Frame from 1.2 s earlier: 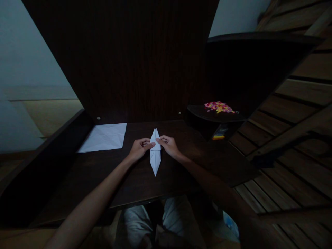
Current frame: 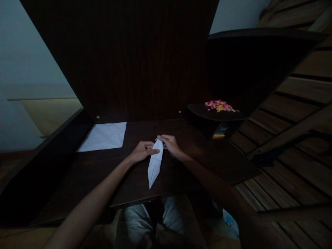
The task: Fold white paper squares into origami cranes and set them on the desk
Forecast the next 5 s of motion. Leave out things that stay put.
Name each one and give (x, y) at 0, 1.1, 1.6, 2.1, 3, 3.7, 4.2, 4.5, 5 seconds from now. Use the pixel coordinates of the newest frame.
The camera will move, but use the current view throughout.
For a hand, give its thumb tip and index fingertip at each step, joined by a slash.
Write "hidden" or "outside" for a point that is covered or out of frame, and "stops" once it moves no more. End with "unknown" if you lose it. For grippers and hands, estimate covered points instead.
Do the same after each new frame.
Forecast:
partly folded white origami crane: (156, 160) (155, 141) (156, 142) (156, 142) (155, 142) (155, 140) (155, 134) (156, 139) (152, 138)
left hand: (161, 152)/(158, 151) (154, 141)/(149, 138) (155, 142)/(151, 140) (154, 143)/(152, 141) (154, 140)/(152, 138) (155, 142)/(154, 134) (153, 141)/(155, 134) (153, 141)/(155, 139) (152, 138)/(149, 136)
right hand: (158, 136)/(156, 141) (158, 139)/(157, 137) (158, 139)/(158, 136) (158, 139)/(157, 137) (156, 140)/(156, 137) (157, 140)/(156, 135) (159, 140)/(156, 136) (159, 139)/(156, 137) (156, 140)/(156, 133)

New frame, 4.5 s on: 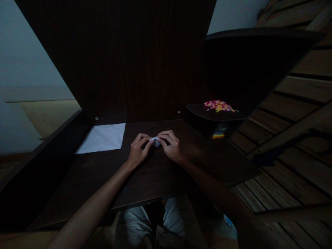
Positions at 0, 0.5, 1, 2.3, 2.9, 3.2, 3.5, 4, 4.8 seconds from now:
partly folded white origami crane: (155, 140) (151, 139) (152, 144) (152, 142) (154, 148) (156, 153) (156, 153) (153, 139) (152, 134)
left hand: (152, 142)/(154, 140) (151, 139)/(148, 137) (155, 142)/(153, 142) (152, 141)/(152, 140) (154, 143)/(154, 146) (157, 148)/(155, 151) (157, 148)/(156, 150) (151, 139)/(149, 137) (151, 141)/(149, 140)
right hand: (159, 140)/(156, 138) (155, 141)/(156, 134) (156, 140)/(155, 140) (154, 141)/(157, 140) (156, 141)/(158, 144) (156, 142)/(158, 146) (156, 142)/(158, 146) (155, 141)/(157, 145) (156, 140)/(156, 142)

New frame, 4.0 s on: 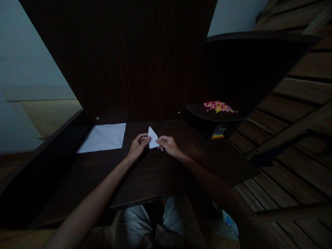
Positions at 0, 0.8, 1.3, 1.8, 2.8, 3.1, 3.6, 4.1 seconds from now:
partly folded white origami crane: (153, 139) (152, 134) (156, 134) (155, 134) (152, 138) (153, 138) (153, 141) (155, 147)
left hand: (152, 139)/(149, 136) (152, 141)/(149, 140) (156, 144)/(154, 139) (154, 142)/(155, 138) (155, 143)/(152, 141) (153, 141)/(152, 140) (153, 142)/(151, 144) (157, 146)/(157, 147)
right hand: (156, 141)/(158, 144) (156, 140)/(156, 142) (156, 140)/(158, 141) (156, 141)/(159, 142) (156, 142)/(162, 136) (154, 144)/(157, 141) (155, 142)/(157, 143) (157, 140)/(158, 144)

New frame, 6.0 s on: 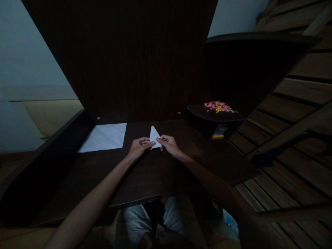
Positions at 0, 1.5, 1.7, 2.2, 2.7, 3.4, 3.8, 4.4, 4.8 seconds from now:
left hand: (156, 144)/(153, 142) (150, 140)/(151, 139) (152, 141)/(151, 140) (152, 142)/(141, 140) (153, 142)/(143, 140) (152, 143)/(156, 140) (154, 142)/(155, 138) (153, 142)/(150, 130) (153, 141)/(152, 136)
right hand: (157, 140)/(159, 143) (160, 138)/(156, 140) (156, 141)/(156, 140) (156, 142)/(159, 137) (157, 141)/(158, 140) (157, 141)/(155, 139) (157, 141)/(157, 136) (157, 141)/(156, 132) (157, 141)/(157, 137)

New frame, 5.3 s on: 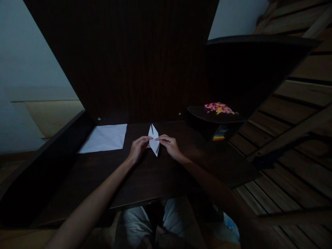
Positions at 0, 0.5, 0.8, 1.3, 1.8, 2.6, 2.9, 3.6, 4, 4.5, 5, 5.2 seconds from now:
partly folded white origami crane: (154, 140) (154, 141) (155, 141) (155, 143) (154, 144) (154, 155) (153, 155) (153, 154) (152, 152) (152, 156) (150, 153) (150, 153)
left hand: (148, 140)/(151, 140) (153, 142)/(145, 140) (153, 143)/(147, 139) (155, 144)/(152, 146) (154, 144)/(151, 147) (157, 154)/(160, 152) (157, 154)/(159, 151) (159, 150)/(158, 149) (157, 147)/(156, 148) (158, 147)/(157, 145) (156, 144)/(154, 144) (155, 143)/(154, 145)

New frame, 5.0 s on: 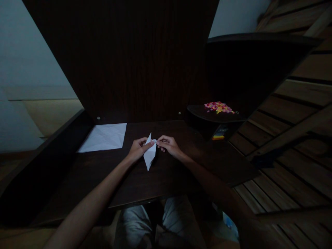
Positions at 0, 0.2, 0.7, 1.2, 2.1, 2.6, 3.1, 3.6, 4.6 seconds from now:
partly folded white origami crane: (150, 152) (150, 152) (150, 153) (148, 153) (146, 156) (148, 155) (150, 155) (147, 149) (144, 149)
left hand: (155, 143)/(154, 143) (155, 142)/(154, 144) (156, 143)/(154, 145) (155, 142)/(153, 145) (154, 143)/(152, 144) (154, 142)/(153, 144) (154, 142)/(153, 144) (150, 137)/(148, 139) (146, 137)/(146, 136)
right hand: (157, 143)/(158, 144) (156, 143)/(158, 144) (156, 143)/(157, 145) (156, 144)/(157, 145) (154, 148)/(155, 148) (158, 143)/(157, 146) (156, 145)/(157, 146) (152, 149)/(154, 146) (154, 144)/(149, 145)

